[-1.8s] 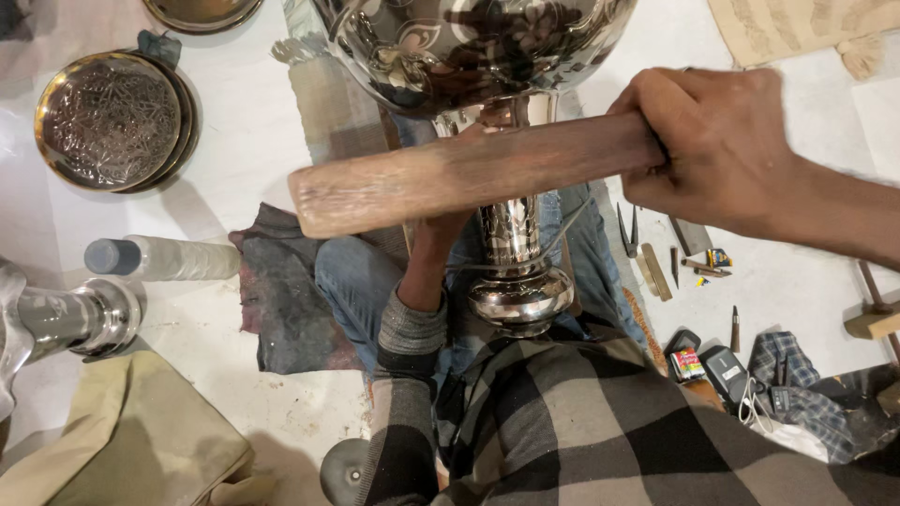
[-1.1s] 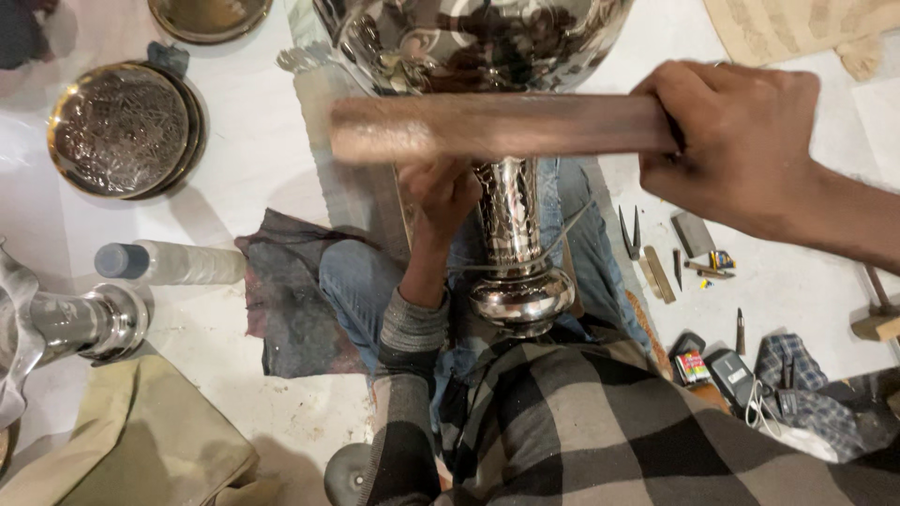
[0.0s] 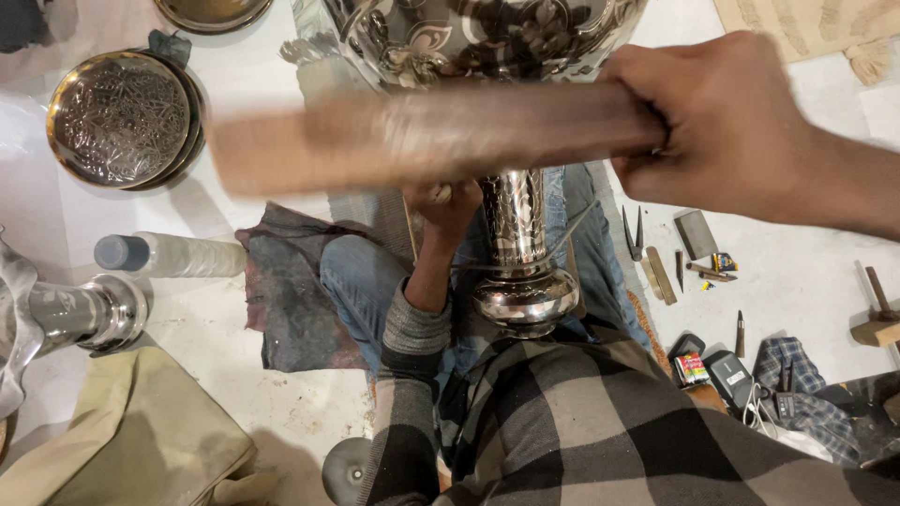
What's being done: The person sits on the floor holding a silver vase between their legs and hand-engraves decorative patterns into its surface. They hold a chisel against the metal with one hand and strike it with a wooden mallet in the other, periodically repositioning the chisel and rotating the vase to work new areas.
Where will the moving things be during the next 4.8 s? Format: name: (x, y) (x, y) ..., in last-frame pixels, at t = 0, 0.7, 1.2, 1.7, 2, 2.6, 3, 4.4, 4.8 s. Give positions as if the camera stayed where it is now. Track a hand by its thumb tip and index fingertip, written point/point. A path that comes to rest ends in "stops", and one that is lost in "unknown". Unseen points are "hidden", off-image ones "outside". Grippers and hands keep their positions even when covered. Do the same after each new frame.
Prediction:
wooden mallet stick: (439, 136) (468, 142) (483, 154) (493, 163) (493, 169) (484, 168) (493, 133) (457, 167) (468, 172)
left hand: (455, 158)/(456, 167) (464, 153)/(461, 185) (480, 148)/(480, 152) (431, 157)/(473, 126) (504, 150)/(492, 132) (487, 151)/(482, 143) (453, 160)/(461, 146) (467, 145)/(467, 151) (479, 142)/(469, 120)
right hand: (627, 161)/(613, 105) (638, 146)/(644, 100) (636, 152)/(653, 108) (649, 162)/(669, 120) (640, 149)/(661, 122) (656, 150)/(668, 118) (659, 145)/(665, 105) (627, 159)/(631, 107) (626, 153)/(628, 98)

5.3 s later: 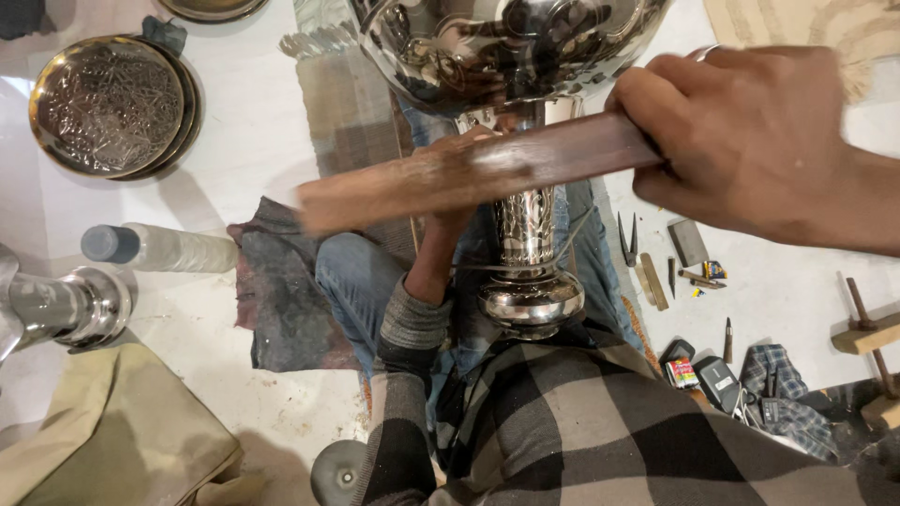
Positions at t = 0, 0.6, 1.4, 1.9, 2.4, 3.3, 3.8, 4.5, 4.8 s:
wooden mallet stick: (478, 170) (482, 145) (477, 122) (444, 134) (462, 128) (473, 145) (480, 154) (476, 143) (543, 64)
left hand: (460, 159)/(490, 135) (473, 136)/(474, 118) (459, 151)/(457, 141) (466, 143)/(456, 185) (458, 142)/(463, 150) (458, 147)/(461, 176) (468, 139)/(470, 158) (463, 137)/(461, 141) (387, 149)/(350, 133)
right hand: (647, 152)/(658, 117) (637, 139)/(669, 107) (641, 123)/(633, 80) (622, 123)/(615, 59) (650, 111)/(651, 63) (635, 142)/(623, 86) (639, 125)/(662, 94) (647, 158)/(644, 90) (603, 170)/(620, 131)

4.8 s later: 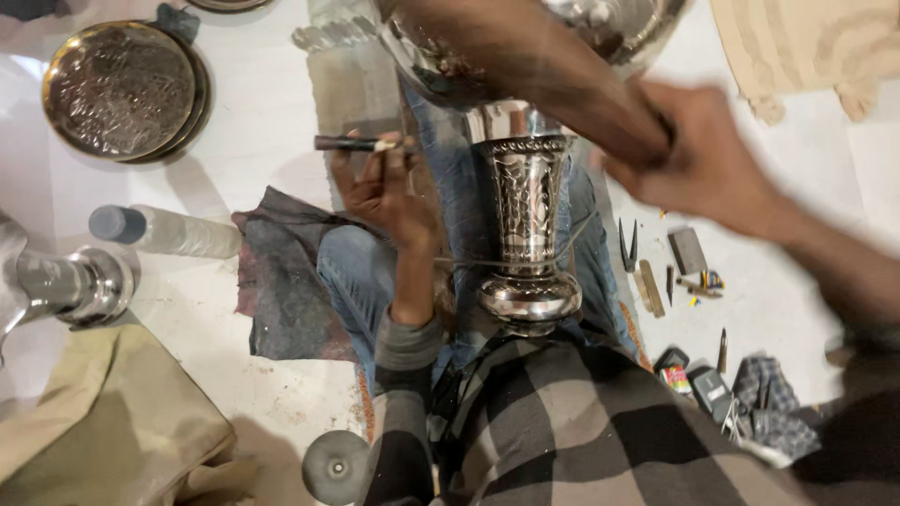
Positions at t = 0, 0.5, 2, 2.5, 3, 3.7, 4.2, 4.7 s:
wooden mallet stick: (551, 67) (686, 325) (613, 380) (622, 369) (698, 326) (582, 267) (586, 237) (694, 170)
small metal chisel: (360, 143) hidden hidden hidden (336, 119) (510, 226) (517, 239) (524, 235)
large engraved silver vase: (517, 146) (521, 119) (527, 151) (531, 152) (530, 160) stops
left hand: (393, 144)/(357, 127) outside unknown
right hand: (605, 174)/(624, 137) (581, 320)/(581, 288) (555, 397)/(565, 339) (585, 386)/(598, 320) (627, 292)/(596, 251) (558, 322)/(570, 313) (573, 292)/(579, 288) (625, 238)/(635, 239)

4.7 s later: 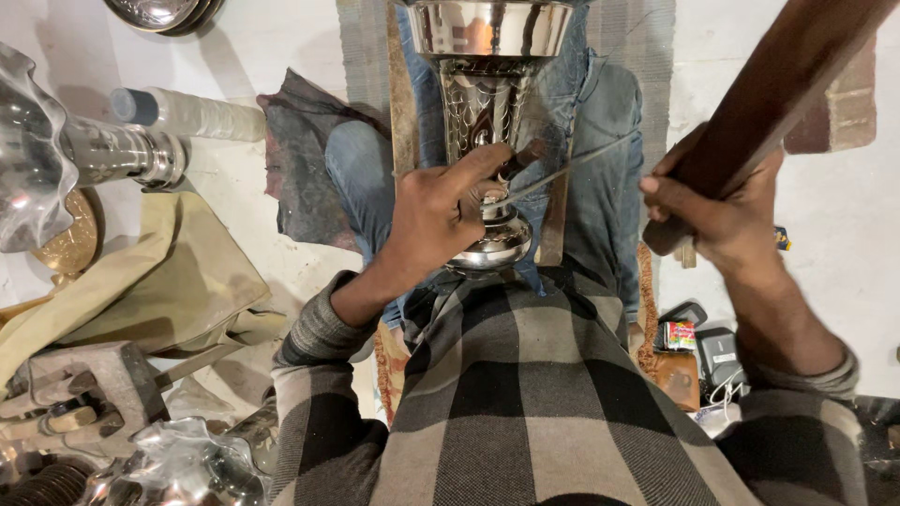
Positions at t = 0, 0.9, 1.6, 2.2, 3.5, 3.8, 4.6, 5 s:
wooden mallet stick: (766, 98) (569, 139) (675, 99) (636, 117) (621, 71) (492, 125) (502, 104) (511, 90)
small metal chisel: (522, 159) hidden (524, 163) (529, 166) (490, 155) (483, 168) (485, 163) (496, 157)
left hand: (464, 203)/(502, 150) (464, 215)/(500, 154) (466, 214)/(502, 161) (467, 215)/(503, 163) (462, 185)/(478, 140) (462, 183)/(478, 141) (458, 193)/(480, 148) (460, 187)/(481, 148)
right hand: (645, 179)/(660, 181) (636, 185)/(649, 168) (631, 185)/(650, 183) (631, 201)/(647, 176) (580, 158)/(611, 145) (599, 156)/(607, 125) (592, 164)/(598, 136) (593, 159)/(604, 132)

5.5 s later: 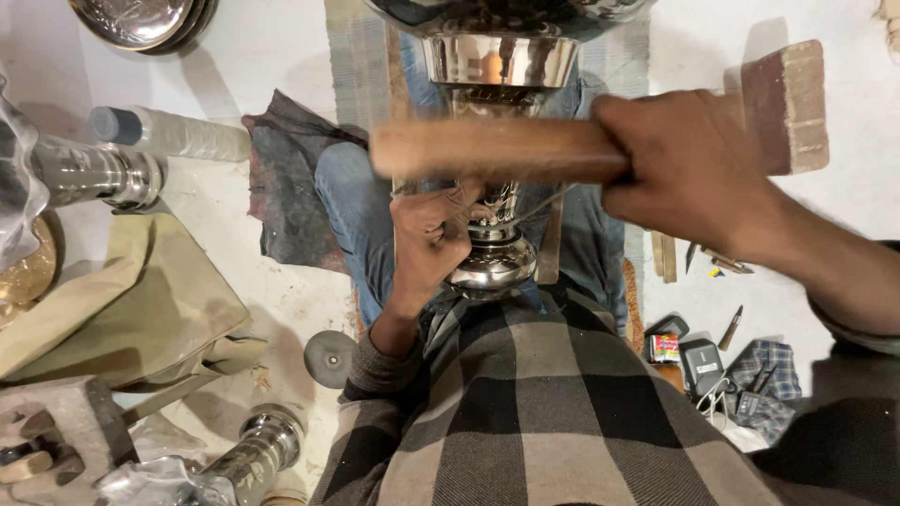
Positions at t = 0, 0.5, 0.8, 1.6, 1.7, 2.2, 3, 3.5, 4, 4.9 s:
wooden mallet stick: (499, 149) (538, 104) (517, 141) (648, 197) (661, 262) (588, 106) (472, 126) (489, 134) (513, 83) (502, 145)
small metal chisel: (500, 178) (508, 177) (509, 182) (446, 174) (459, 175) (492, 180) (496, 185) (496, 185) (495, 182) (499, 190)
left hand: (457, 208)/(482, 176) (462, 207)/(492, 164) (463, 208)/(497, 168) (467, 202)/(469, 179) (471, 205)/(478, 180) (474, 191)/(487, 168) stops
right hand: (601, 173)/(614, 153) (603, 174)/(615, 147) (628, 181)/(637, 149) (541, 216)/(553, 202) (540, 222)/(554, 209) (605, 205)/(625, 190) (650, 191)/(654, 146) (657, 184)/(665, 147) (627, 184)/(643, 145) (666, 186)/(674, 158)

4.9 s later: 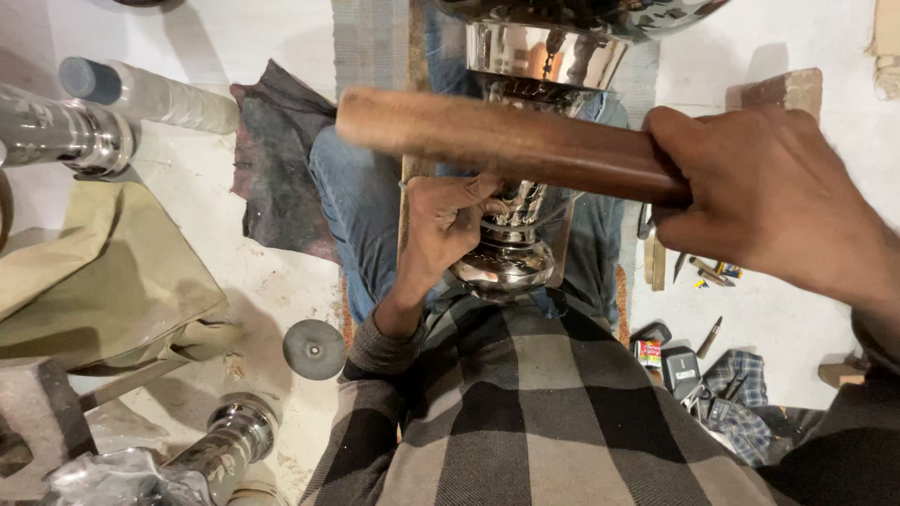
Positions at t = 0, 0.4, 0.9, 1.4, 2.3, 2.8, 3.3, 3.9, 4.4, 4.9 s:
wooden mallet stick: (513, 142) (520, 79) (506, 117) (482, 64) (499, 97) (492, 82) (501, 93) (525, 77) (525, 115) (471, 56)
small metal chisel: (506, 188) (516, 172) (497, 176) (508, 163) (508, 160) (515, 162) (519, 162) (534, 160) (512, 168) (514, 162)
left hand: (475, 189)/(505, 169) (484, 186)/(507, 162) (480, 182)/(500, 158) (497, 178)/(507, 153) (502, 172)/(514, 156) (503, 175)/(515, 147) (504, 175)/(517, 153) (516, 170)/(531, 150) (509, 177)/(512, 145) (511, 182)/(523, 159)
right hand: (672, 197)/(684, 170) (656, 168)/(694, 151) (614, 221)/(616, 165) (664, 197)/(663, 143) (667, 182)/(658, 125) (688, 192)/(686, 149) (666, 200)/(670, 147) (691, 195)/(695, 144) (677, 192)/(655, 134) (650, 182)/(655, 128)

